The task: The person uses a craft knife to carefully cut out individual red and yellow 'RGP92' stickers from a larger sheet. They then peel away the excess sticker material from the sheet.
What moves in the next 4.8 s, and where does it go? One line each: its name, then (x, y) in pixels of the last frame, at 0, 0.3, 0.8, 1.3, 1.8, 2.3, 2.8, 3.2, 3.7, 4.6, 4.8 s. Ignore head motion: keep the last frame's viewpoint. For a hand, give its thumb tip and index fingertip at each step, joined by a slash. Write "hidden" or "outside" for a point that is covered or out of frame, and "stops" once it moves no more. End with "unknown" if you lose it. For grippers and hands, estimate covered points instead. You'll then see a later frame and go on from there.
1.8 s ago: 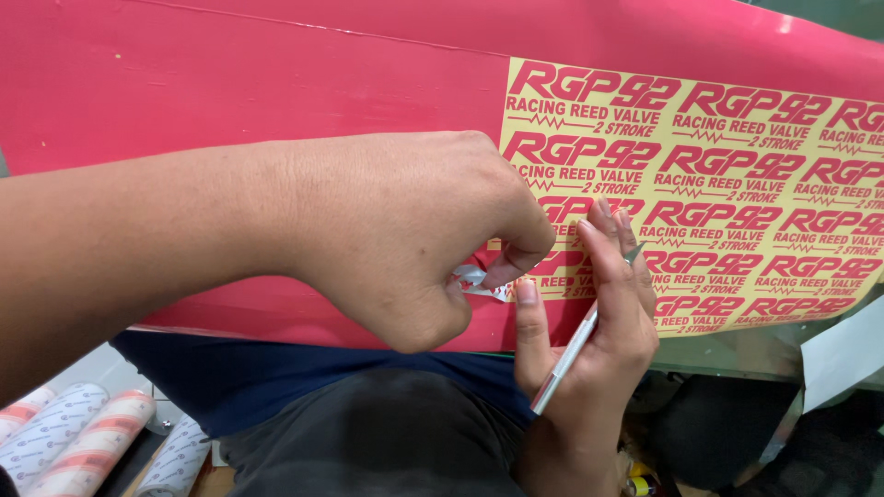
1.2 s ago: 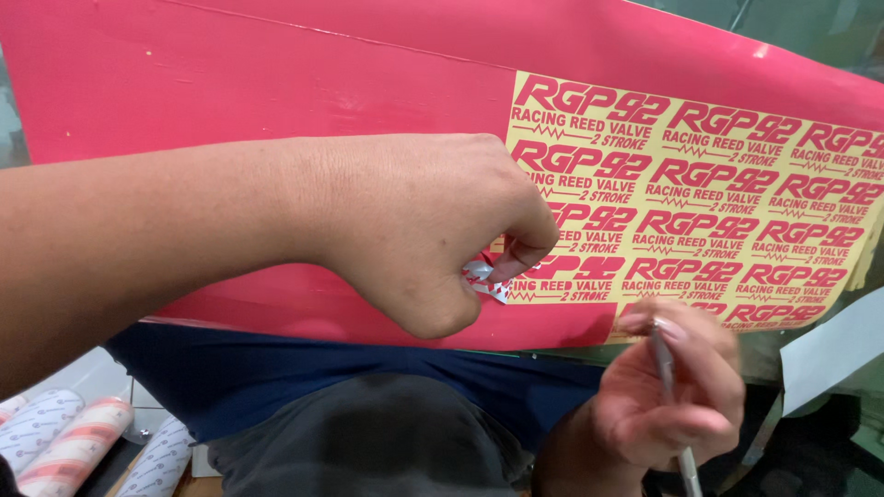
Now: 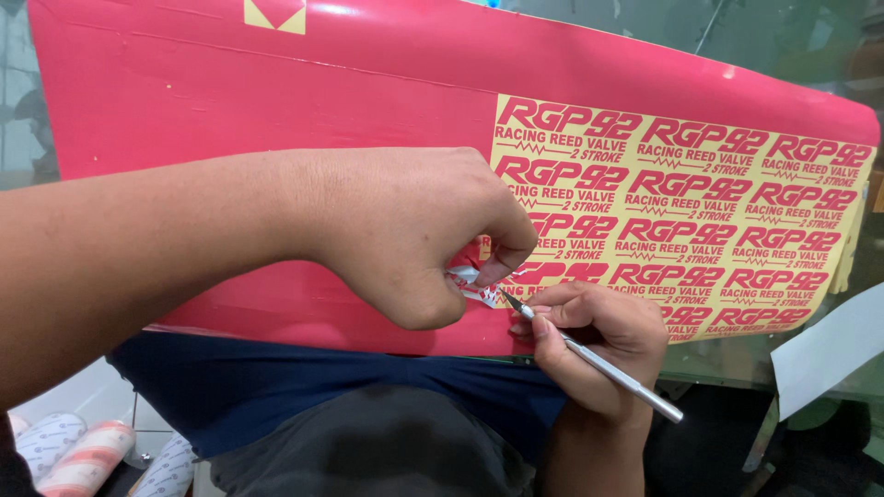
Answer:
silver craft knife: (594, 359) (595, 360) (597, 370) (595, 370) (597, 350) (549, 316) (657, 341) (563, 319) (547, 312) (577, 313) (565, 313)
right hand: (530, 315)/(560, 336) (530, 317)/(559, 334) (531, 327)/(559, 350) (527, 330)/(555, 351) (559, 339)/(549, 321) (504, 291)/(536, 287) (691, 330)/(608, 313) (523, 286)/(552, 281) (515, 286)/(552, 273) (525, 291)/(570, 280) (523, 286)/(566, 280)

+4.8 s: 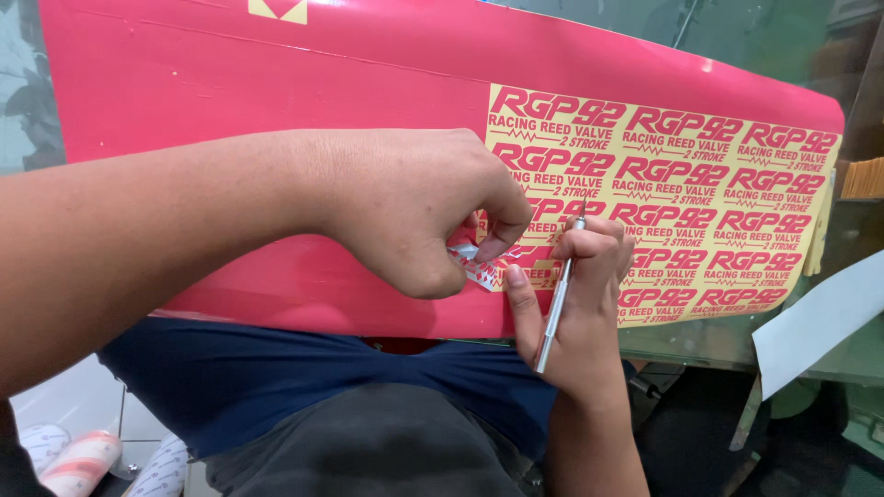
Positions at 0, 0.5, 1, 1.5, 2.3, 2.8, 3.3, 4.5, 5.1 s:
silver craft knife: (559, 293) (580, 295) (647, 336) (606, 328) (601, 342) (601, 342) (603, 342) (597, 340) (606, 312)
right hand: (518, 269)/(559, 261) (535, 272)/(571, 261) (625, 286)/(615, 248) (572, 278)/(563, 263) (547, 298)/(558, 311) (547, 295)/(553, 307) (550, 298)/(559, 309) (543, 294)/(550, 306) (584, 251)/(576, 248)

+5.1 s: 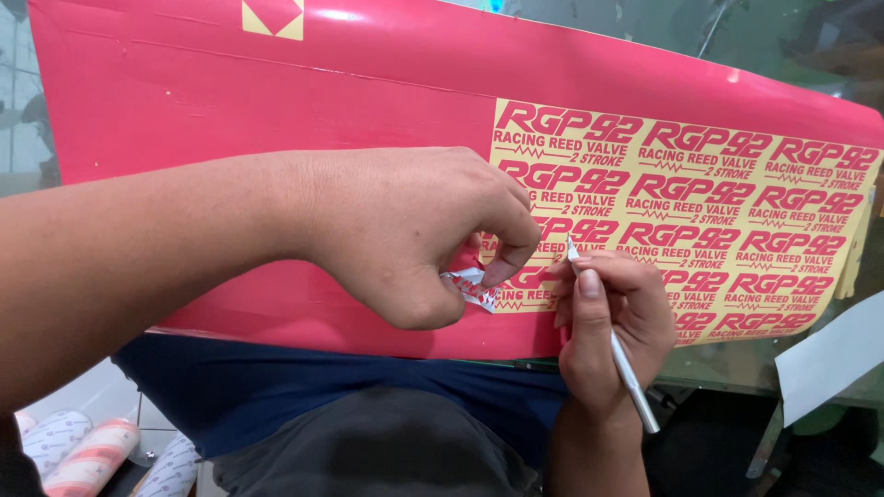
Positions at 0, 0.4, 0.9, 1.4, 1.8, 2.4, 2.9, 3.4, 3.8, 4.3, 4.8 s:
silver craft knife: (612, 337) (601, 344) (597, 344) (595, 347) (589, 348) (564, 353) (550, 350) (544, 351) (525, 349) stops
crumpled strip of excess vinyl: (470, 284) (470, 284) (472, 285) (472, 286) (469, 288) (464, 289) (464, 290) (461, 292) (458, 292) (456, 291) (450, 294)
left hand: (453, 292)/(466, 285) (454, 294)/(468, 283) (458, 294)/(473, 288) (452, 295)/(473, 292) (447, 288)/(468, 299) (436, 300)/(461, 301) (434, 298)/(473, 306) (435, 298)/(464, 304) (438, 300)/(461, 302) (431, 296)/(463, 305) (425, 299)/(455, 308)
right hand: (591, 271)/(582, 268) (572, 281)/(564, 274) (565, 282)/(562, 277) (563, 284)/(558, 277) (558, 286)/(553, 279) (516, 301)/(544, 295) (505, 295)/(542, 298) (506, 291)/(534, 294) (506, 293)/(523, 294) (507, 293)/(524, 295) (515, 294)/(527, 293)

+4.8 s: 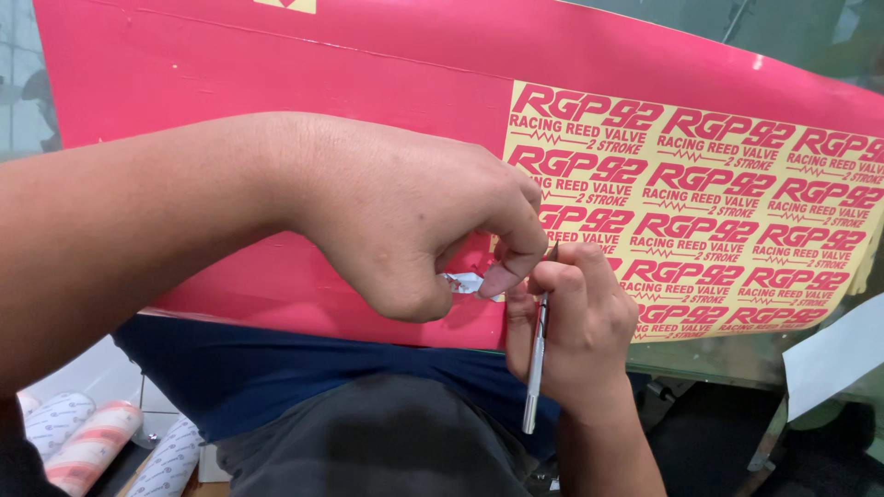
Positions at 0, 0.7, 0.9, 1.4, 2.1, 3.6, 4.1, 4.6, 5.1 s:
silver craft knife: (539, 341) (562, 348) (645, 354) (605, 368) (600, 365) stops
left hand: (439, 288)/(469, 298) (435, 296)/(459, 310) (432, 296)/(456, 310) (439, 298)/(456, 306) (434, 294)/(456, 300) (423, 284)/(447, 318) (418, 287)/(446, 312) (417, 286)/(442, 316) (413, 284)/(444, 323)
right hand: (527, 285)/(540, 284) (524, 287)/(548, 293) (602, 285)/(624, 283) (524, 308)/(560, 332) (519, 304)/(557, 338) (513, 302)/(550, 332) stops

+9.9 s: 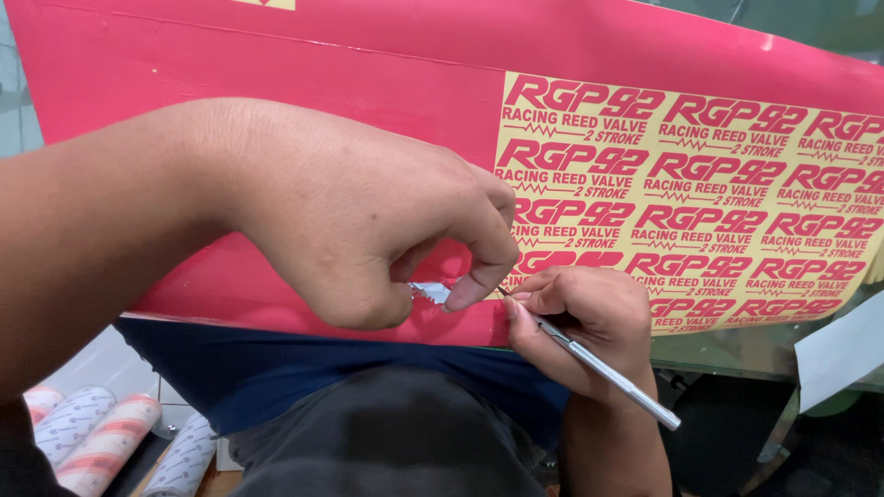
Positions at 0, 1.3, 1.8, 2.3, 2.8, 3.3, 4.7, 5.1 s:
silver craft knife: (587, 358) (588, 356) (588, 357) (589, 358) (590, 359) (586, 364) (547, 321) (542, 323)
left hand: (390, 282)/(427, 316) (389, 287)/(424, 315) (393, 289)/(424, 317) (390, 286)/(428, 311) (393, 284)/(424, 313) (389, 282)/(423, 314) (394, 289)/(432, 299) (398, 287)/(433, 299)
right hand: (503, 304)/(534, 321) (502, 303)/(542, 327) (501, 304)/(535, 327) (501, 307)/(536, 325) (502, 303)/(540, 328) (532, 326)/(527, 305) (511, 265)/(535, 272) (502, 272)/(528, 277)

